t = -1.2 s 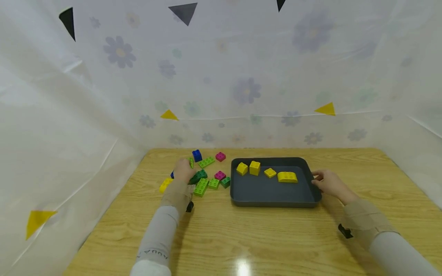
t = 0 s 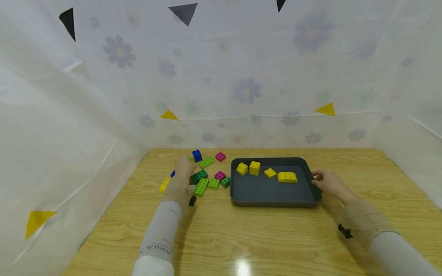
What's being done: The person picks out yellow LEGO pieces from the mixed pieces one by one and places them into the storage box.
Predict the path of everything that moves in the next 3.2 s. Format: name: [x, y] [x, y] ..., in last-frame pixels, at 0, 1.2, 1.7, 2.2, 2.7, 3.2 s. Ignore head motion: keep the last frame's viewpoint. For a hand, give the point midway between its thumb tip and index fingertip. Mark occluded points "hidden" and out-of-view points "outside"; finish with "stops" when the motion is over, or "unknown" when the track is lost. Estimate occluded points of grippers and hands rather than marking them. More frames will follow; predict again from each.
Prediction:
left hand: [196, 164] [253, 160] [259, 174] stops

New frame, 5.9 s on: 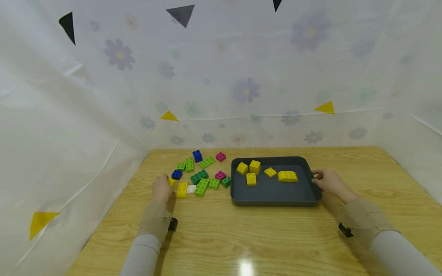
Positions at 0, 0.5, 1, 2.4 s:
long curved yellow brick: [170, 183] [171, 182] [176, 170] hidden
left hand: [171, 184] [171, 182] [177, 171] unknown

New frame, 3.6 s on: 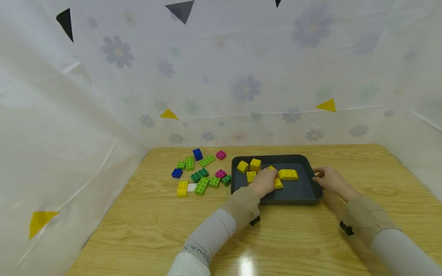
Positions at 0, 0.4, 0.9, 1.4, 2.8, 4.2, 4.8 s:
long curved yellow brick: [182, 189] [182, 189] [182, 189] [182, 189] [182, 189] [185, 185] [190, 173]
left hand: [278, 181] [278, 182] [278, 183] [277, 174] [198, 162] [188, 187] [192, 175]

